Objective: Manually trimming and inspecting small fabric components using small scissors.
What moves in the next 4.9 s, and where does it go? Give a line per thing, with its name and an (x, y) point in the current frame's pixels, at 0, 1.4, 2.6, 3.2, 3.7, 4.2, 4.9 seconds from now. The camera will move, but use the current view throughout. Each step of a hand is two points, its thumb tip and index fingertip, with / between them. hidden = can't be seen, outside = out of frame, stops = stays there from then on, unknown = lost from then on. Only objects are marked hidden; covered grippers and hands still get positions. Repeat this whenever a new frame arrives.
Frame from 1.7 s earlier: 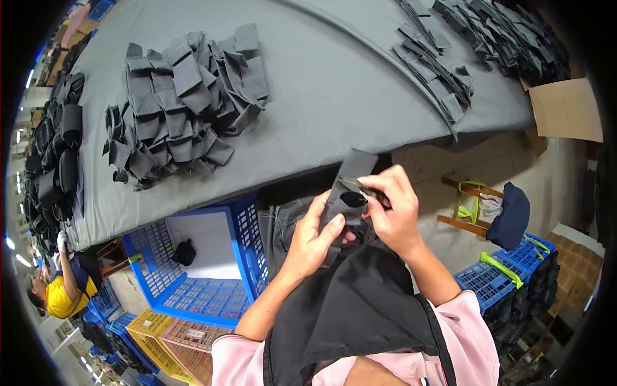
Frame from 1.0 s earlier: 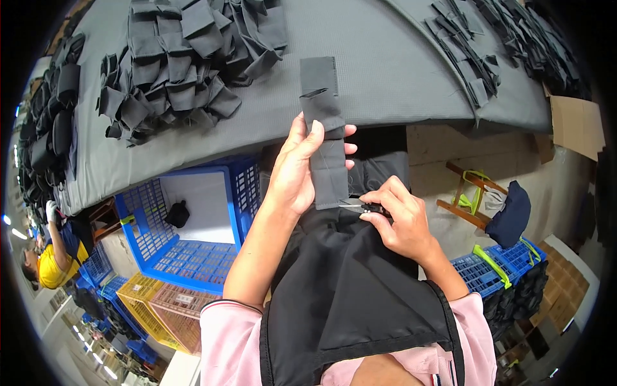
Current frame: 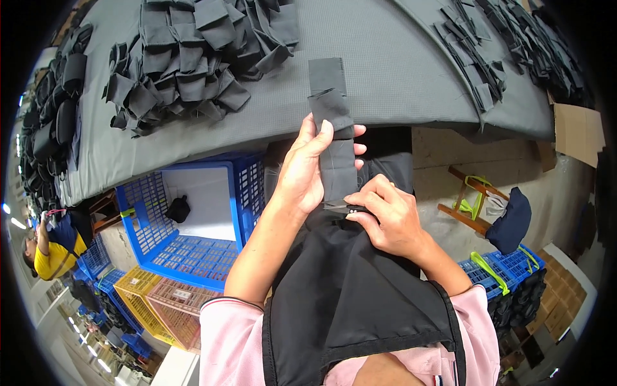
small black thread snips with orange cord: (349, 208) (352, 231) (371, 193) (354, 200) (360, 202) (371, 165) (368, 135)
gray fabric strip with sewn loops: (334, 138) (324, 138) (336, 141) (345, 143) (344, 144) (352, 172) (359, 188)
left hand: (323, 120)/(339, 115) (320, 111)/(323, 104) (337, 125)/(336, 111) (339, 130)/(347, 115) (329, 129)/(350, 124) (353, 185)/(341, 132) (367, 213)/(346, 196)
right hand: (352, 215)/(354, 200) (349, 232)/(349, 212) (373, 203)/(377, 186) (356, 207)/(358, 191) (361, 208)/(363, 197) (368, 166)/(362, 148) (355, 138)/(345, 146)

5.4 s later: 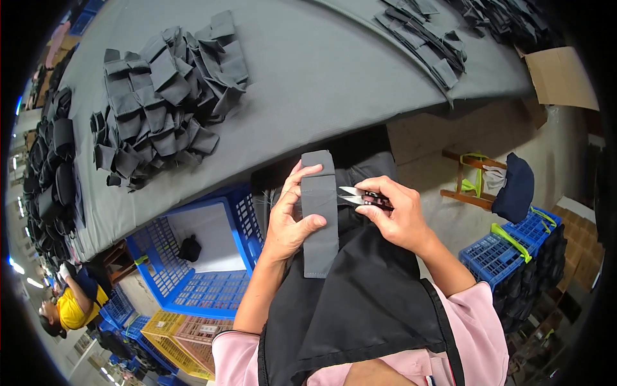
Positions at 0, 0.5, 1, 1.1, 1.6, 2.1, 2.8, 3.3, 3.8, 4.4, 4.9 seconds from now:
small black thread snips with orange cord: (368, 198) (368, 197) (346, 194) (347, 177) (361, 241) (360, 185) (349, 189) (366, 190) (360, 192) (365, 196) (352, 199)
left hand: (330, 227)/(321, 187) (335, 246)/(325, 192) (339, 237)/(326, 190) (319, 200)/(315, 187) (273, 156)/(291, 178) (338, 225)/(319, 185) (322, 195)/(312, 200) (315, 192)/(315, 188) (317, 195)/(323, 186) (323, 198)/(326, 192) (335, 204)/(316, 211)
right hand: (360, 208)/(363, 190) (362, 200)/(366, 188) (342, 200)/(346, 187) (345, 183)/(346, 173) (341, 232)/(338, 222) (343, 183)/(348, 194) (348, 195)/(349, 177) (356, 192)/(359, 179) (351, 197)/(355, 181) (356, 199)/(360, 185) (349, 203)/(351, 186)

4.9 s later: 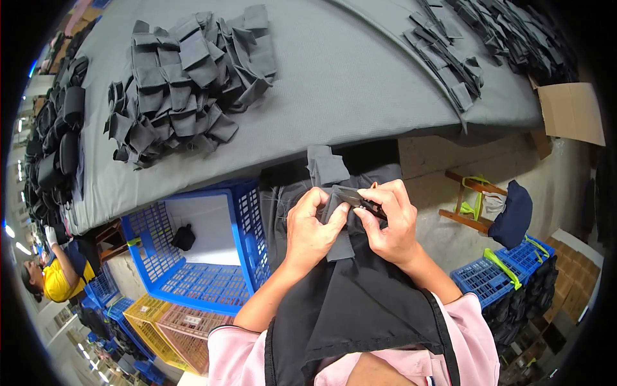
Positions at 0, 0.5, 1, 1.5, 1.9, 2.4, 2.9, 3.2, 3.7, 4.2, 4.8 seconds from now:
small black thread snips with orange cord: (363, 204) (359, 211) (362, 209) (364, 215) (364, 214) (366, 202) (384, 206) (373, 188) (376, 213) (370, 217) (372, 218)
gray fabric strip with sewn loops: (334, 201) (332, 200) (335, 202) (333, 201) (333, 201) (335, 204) (337, 208) (352, 216) (329, 206) (333, 214) (336, 217)
left hand: (346, 207)/(326, 211) (342, 209)/(324, 210) (346, 211)/(328, 212) (345, 212)/(330, 213) (344, 214)/(331, 214) (349, 212)/(330, 213) (341, 199)/(329, 209) (338, 202)/(352, 208) (321, 186)/(328, 178) (326, 191)/(334, 186) (328, 193)/(336, 192)
right hand: (360, 207)/(364, 190) (356, 213)/(360, 198) (355, 211)/(361, 196) (360, 217)/(363, 203) (357, 215)/(361, 201) (363, 207)/(366, 192) (374, 216)/(376, 195) (352, 183)/(358, 192) (365, 220)/(369, 203) (361, 228)/(361, 210) (366, 222)/(368, 211)

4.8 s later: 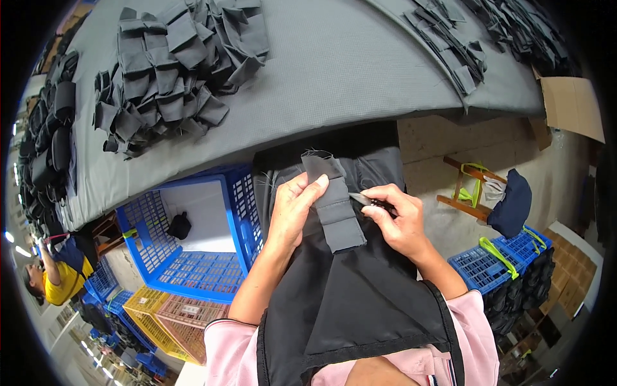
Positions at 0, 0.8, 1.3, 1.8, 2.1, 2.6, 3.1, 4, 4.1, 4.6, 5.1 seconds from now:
small black thread snips with orange cord: (372, 203) (399, 179) (366, 177) (375, 181) (361, 185) (377, 185) (371, 188) (401, 176) (405, 164) (401, 166) (456, 75)
gray fabric strip with sewn loops: (334, 202) (335, 201) (335, 198) (335, 194) (332, 192) (335, 192) (337, 193) (320, 166) (315, 139) (342, 155) (168, 53)
left hand: (325, 176)/(333, 176) (326, 176)/(337, 174) (330, 181)/(334, 179) (324, 179)/(329, 178) (324, 183)/(328, 178) (321, 175)/(328, 172) (324, 168)/(331, 174) (295, 142)/(317, 155) (290, 119)/(322, 131) (324, 126)/(331, 133) (174, 78)/(168, 52)
right hand: (365, 208)/(367, 196) (383, 185)/(384, 191) (352, 189)/(356, 190) (357, 184)/(356, 181) (350, 188)/(350, 188) (362, 184)/(361, 185) (357, 195)/(365, 178) (379, 182)/(376, 174) (386, 164)/(378, 169) (380, 165)/(375, 174) (448, 72)/(452, 70)

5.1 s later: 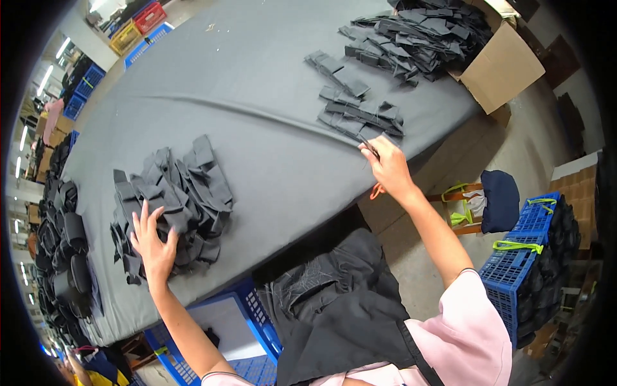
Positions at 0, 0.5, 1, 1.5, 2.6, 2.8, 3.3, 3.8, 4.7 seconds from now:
small black thread snips with orange cord: (371, 149) (367, 130) (334, 192) (309, 227) (326, 254) (325, 256) (326, 253) (324, 266) (328, 273)
gray fabric strip with loops and dark backing: (349, 126) (347, 128) (294, 186) (284, 230) (300, 284) (299, 286) (302, 288) (303, 295) (306, 297)
left hand: (171, 232)/(160, 212) (151, 249)/(132, 224) (304, 215)/(266, 199) (315, 247)/(287, 219) (276, 252)/(298, 263) (274, 253)/(297, 268) (284, 253)/(298, 273) (296, 257)/(307, 279) (300, 259)/(309, 281)
right hand: (363, 151)/(367, 146) (364, 142)/(371, 125) (319, 201)/(330, 195) (292, 246)/(293, 227) (315, 268)/(313, 250) (323, 263)/(315, 245) (330, 260)/(313, 255) (328, 277)/(316, 264) (335, 275)/(324, 267)

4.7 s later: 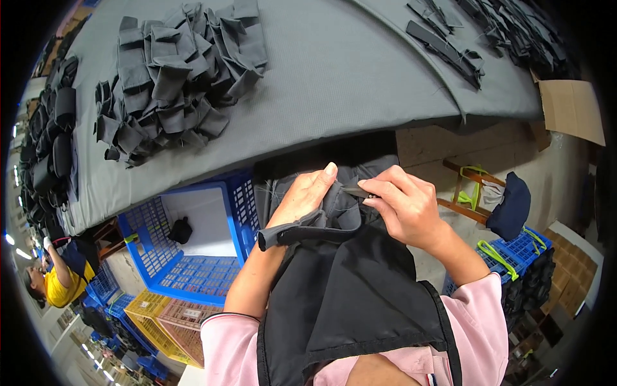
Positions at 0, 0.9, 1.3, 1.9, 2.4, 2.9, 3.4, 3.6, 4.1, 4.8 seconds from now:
small black thread snips with orange cord: (366, 193) (353, 207) (357, 203) (376, 201) (363, 175) (361, 193) (365, 194) (362, 189) (349, 179) (344, 189)
gray fabric strip with loops and dark backing: (330, 214) (327, 220) (328, 219) (336, 189) (334, 160) (332, 159) (342, 164) (337, 160) (317, 158) (313, 157)
left hand: (335, 163)/(333, 195) (341, 168)/(344, 198) (342, 171)/(343, 197) (343, 178)/(342, 174) (337, 199)/(324, 162) (333, 195)/(317, 160) (336, 202)/(326, 166) (335, 198)/(325, 164) (306, 166)/(331, 162) (296, 165)/(321, 165)
right hand: (372, 200)/(368, 184) (362, 208)/(355, 198) (361, 203)/(357, 191) (362, 198)/(365, 195) (356, 182)/(358, 164) (366, 199)/(371, 186) (379, 194)/(371, 185) (368, 198)/(372, 184) (341, 186)/(347, 170) (341, 195)/(346, 180)

